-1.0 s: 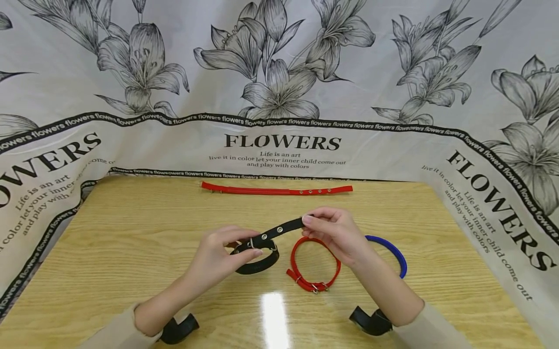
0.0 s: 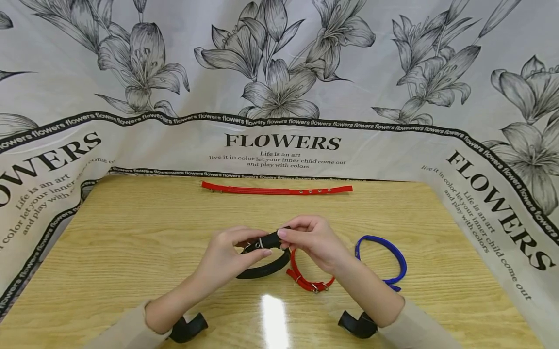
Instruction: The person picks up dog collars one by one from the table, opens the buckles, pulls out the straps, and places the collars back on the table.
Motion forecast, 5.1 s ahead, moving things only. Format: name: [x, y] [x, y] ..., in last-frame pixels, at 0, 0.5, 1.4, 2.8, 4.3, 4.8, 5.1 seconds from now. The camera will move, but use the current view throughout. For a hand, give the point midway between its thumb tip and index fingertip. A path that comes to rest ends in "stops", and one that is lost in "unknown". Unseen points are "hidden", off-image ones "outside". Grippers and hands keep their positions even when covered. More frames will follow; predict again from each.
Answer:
black dog collar: [264, 256] [264, 256] [274, 255] [265, 250] [266, 197] [271, 201] [272, 200]
left hand: [280, 244] [281, 245] [276, 244] [229, 209] [201, 195] [202, 193] [204, 192]
right hand: [289, 232] [285, 235] [290, 244] [325, 214] [347, 196] [345, 195] [349, 193]

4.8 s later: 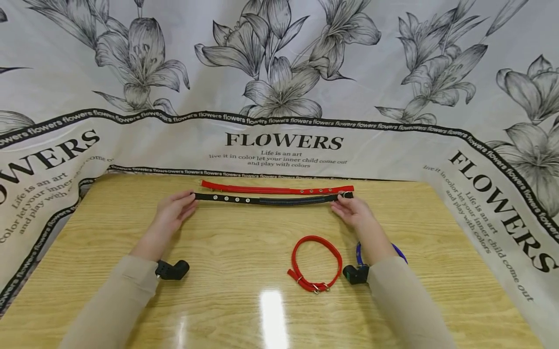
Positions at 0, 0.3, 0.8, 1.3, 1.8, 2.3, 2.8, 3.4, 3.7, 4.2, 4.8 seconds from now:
left hand: [202, 193] [205, 191] [208, 190] [212, 189] [209, 189] [200, 187] [222, 192] [295, 243] [311, 271] [317, 285] [313, 285]
right hand: [347, 195] [351, 193] [352, 192] [355, 192] [359, 192] [369, 190] [372, 191] [343, 243] [331, 268] [322, 287] [316, 289]

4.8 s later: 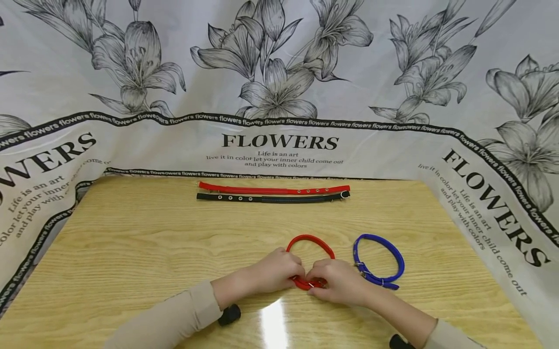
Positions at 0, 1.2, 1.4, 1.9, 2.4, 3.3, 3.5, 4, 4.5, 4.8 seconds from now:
red dog collar: [310, 263] [294, 266] [288, 263] [285, 259] [283, 261] [287, 261] stops
left hand: [310, 283] [297, 271] [291, 266] [288, 259] [291, 263] [291, 257] stops
right hand: [314, 288] [314, 270] [314, 267] [303, 259] [296, 262] [306, 247] [307, 246] [306, 244] [314, 234] [312, 234]

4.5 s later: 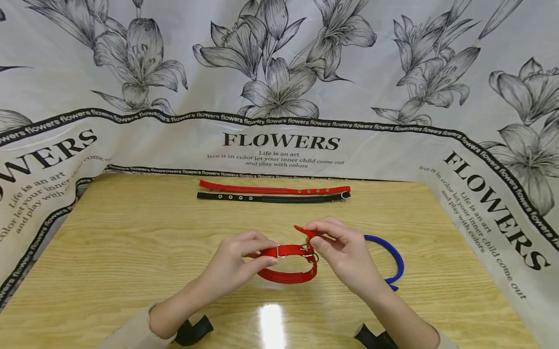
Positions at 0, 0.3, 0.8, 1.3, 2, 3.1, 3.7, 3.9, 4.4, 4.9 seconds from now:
red dog collar: [287, 262] [288, 260] [282, 248] [281, 249] [280, 252] [281, 252] [280, 251] [283, 258] [282, 253] [282, 250]
left hand: [288, 256] [287, 256] [275, 243] [273, 239] [275, 242] [270, 240] [267, 239] [273, 245] [269, 241] [265, 239]

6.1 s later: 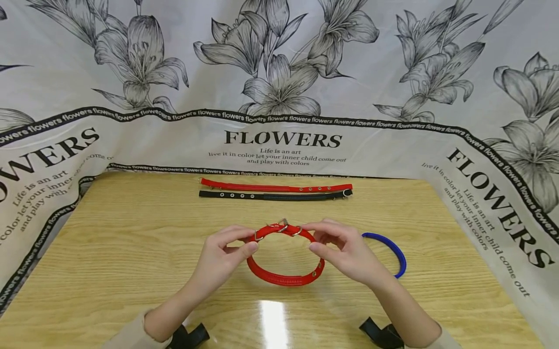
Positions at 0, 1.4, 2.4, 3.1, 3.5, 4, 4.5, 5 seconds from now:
red dog collar: [285, 254] [276, 238] [281, 209] [280, 206] stops
left hand: [268, 240] [214, 200] [199, 200] [208, 198] [209, 196] [206, 196] stops
right hand: [314, 237] [362, 206] [378, 202] [371, 202] [360, 199] [357, 197] unknown

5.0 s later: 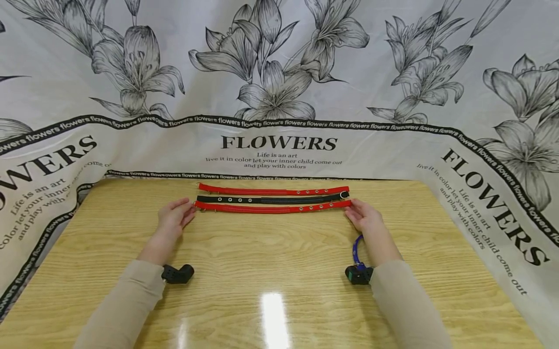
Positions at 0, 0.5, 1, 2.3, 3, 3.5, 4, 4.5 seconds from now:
blue dog collar: [378, 262] [378, 262] [378, 262] [378, 262] [378, 260] [367, 258] [334, 251] [292, 241]
left hand: [200, 200] [194, 198] [224, 191] [340, 236] [367, 252] [355, 250] [320, 242] [279, 237]
right hand: [359, 197] [375, 197] [401, 205] [412, 248] [398, 254] [390, 252] [357, 242] [318, 231]

